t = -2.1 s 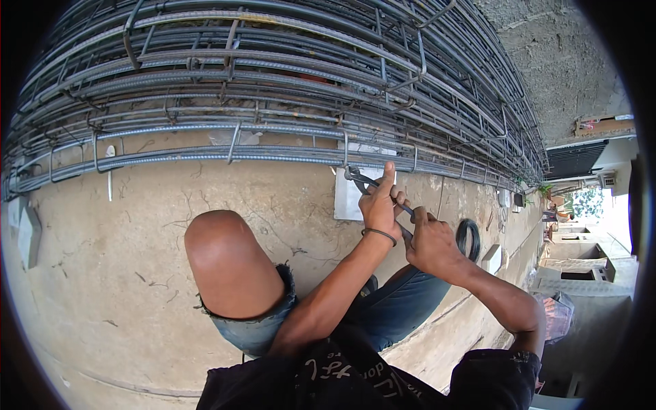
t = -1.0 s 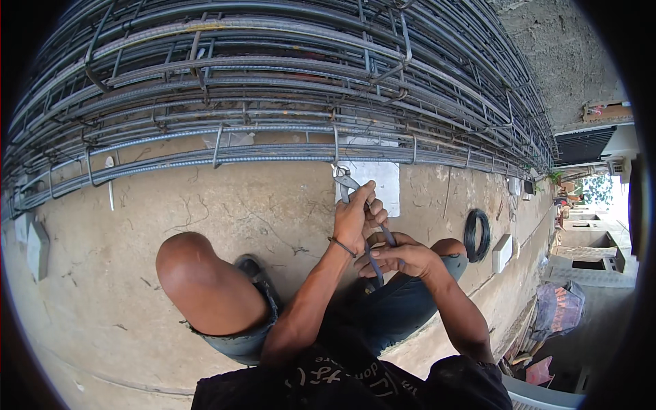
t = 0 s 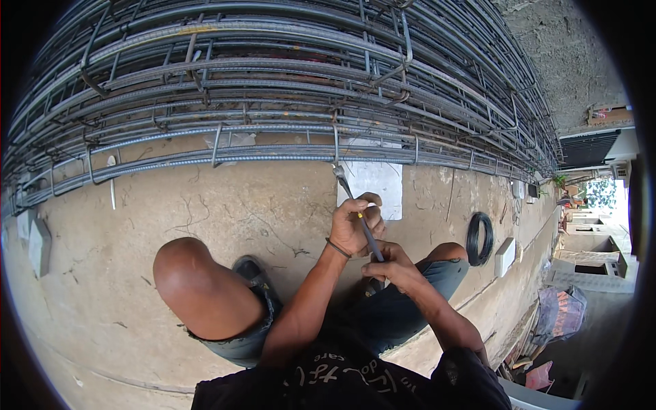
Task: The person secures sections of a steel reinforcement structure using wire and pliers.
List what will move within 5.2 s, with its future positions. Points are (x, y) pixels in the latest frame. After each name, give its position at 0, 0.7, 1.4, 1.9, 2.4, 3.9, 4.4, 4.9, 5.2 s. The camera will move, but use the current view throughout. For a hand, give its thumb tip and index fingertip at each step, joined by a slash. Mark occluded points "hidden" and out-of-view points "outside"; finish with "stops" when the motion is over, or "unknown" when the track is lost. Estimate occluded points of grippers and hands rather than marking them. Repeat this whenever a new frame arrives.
steel pincer pliers with dark handles: (362, 218) (372, 211) (363, 212) (357, 217) (353, 221) (347, 211) (310, 197) (336, 201) (327, 241)
left hand: (363, 195)/(373, 203) (362, 202)/(369, 183) (357, 178)/(365, 185) (359, 179)/(359, 195) (340, 200)/(354, 204) (319, 150)/(309, 128) (320, 143)/(309, 122) (323, 141)/(312, 118) (322, 125)/(314, 116)
right hand: (364, 271)/(368, 258) (380, 248)/(389, 232) (388, 232)/(385, 224) (355, 249)/(355, 267) (350, 282)/(360, 269) (343, 232)/(335, 230) (311, 221)/(305, 221) (330, 224)/(325, 222) (336, 264)/(340, 253)

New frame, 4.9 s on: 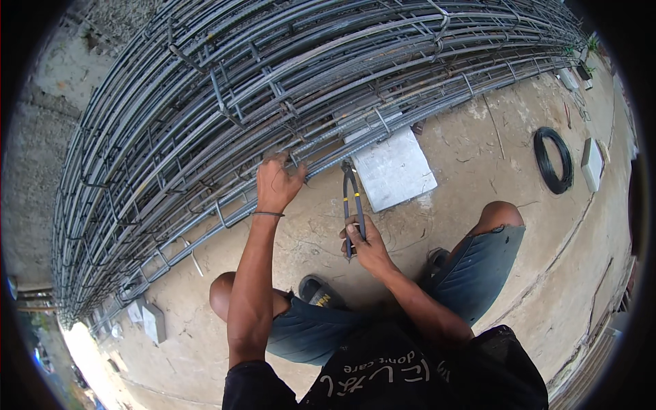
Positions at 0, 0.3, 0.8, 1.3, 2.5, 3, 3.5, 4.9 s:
steel pincer pliers with dark handles: (353, 203) (367, 239) (371, 248) stops
thin piece of tie wire: hidden hidden (330, 165) (333, 145) (366, 118) (376, 126) (417, 189) (452, 162)
left hand: (303, 164)/(288, 150) (291, 154)/(286, 148) (329, 173)/(327, 162) (318, 156)/(319, 142) (338, 129)/(333, 119) (337, 138)/(339, 129) (411, 237)/(405, 233) (388, 285)/(396, 253)
right hand: (349, 227)/(347, 226) (380, 259)/(383, 246) (331, 151)/(331, 156) (355, 148)/(351, 141) (398, 130)/(401, 120) (410, 116)/(412, 110) (428, 156)/(426, 142) (498, 158)/(501, 165)

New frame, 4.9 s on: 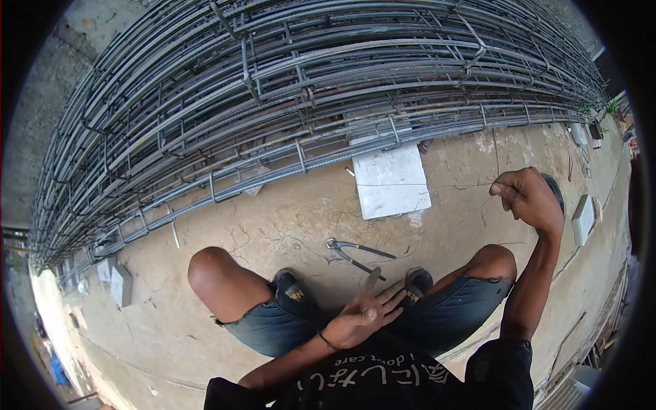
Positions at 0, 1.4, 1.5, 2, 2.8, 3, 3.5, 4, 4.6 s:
thin piece of tie wire: (451, 186) (343, 182) (343, 181) (299, 223) (245, 232) (247, 244) (257, 219) (261, 219) (314, 198)
left hand: (366, 294)/(378, 264) (338, 187)/(340, 181) (337, 186)/(340, 181) (252, 167)/(261, 163) (165, 186)/(161, 185) (167, 191)/(161, 191) (164, 185)/(163, 183) (158, 190)/(171, 179) (263, 162)/(276, 160)
right hand: (496, 190)/(498, 198) (352, 183)/(347, 176) (352, 184)/(347, 176) (329, 257)/(327, 233) (343, 282)/(315, 267) (355, 283)/(322, 286) (370, 249)/(349, 236) (377, 246)/(357, 239) (344, 206)/(339, 201)

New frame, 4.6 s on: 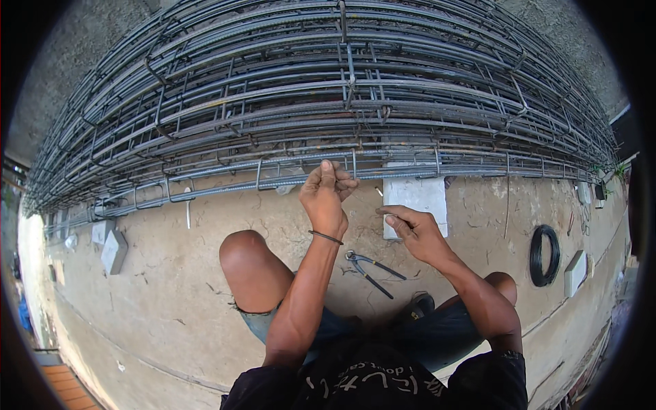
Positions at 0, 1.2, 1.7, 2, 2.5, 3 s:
thin piece of tie wire: (364, 205) (397, 199) (385, 234) (377, 249) (373, 229) (381, 203)
left hand: (324, 161)/(335, 162) (391, 190)/(403, 201) (373, 189)/(389, 198) (361, 187)/(366, 210) (323, 183)/(338, 205) (322, 166)/(348, 158)
right hand: (390, 218)/(383, 213) (416, 202)/(418, 178) (390, 262)/(390, 256) (397, 273)/(399, 273) (401, 247)/(396, 237) (416, 218)/(407, 223)

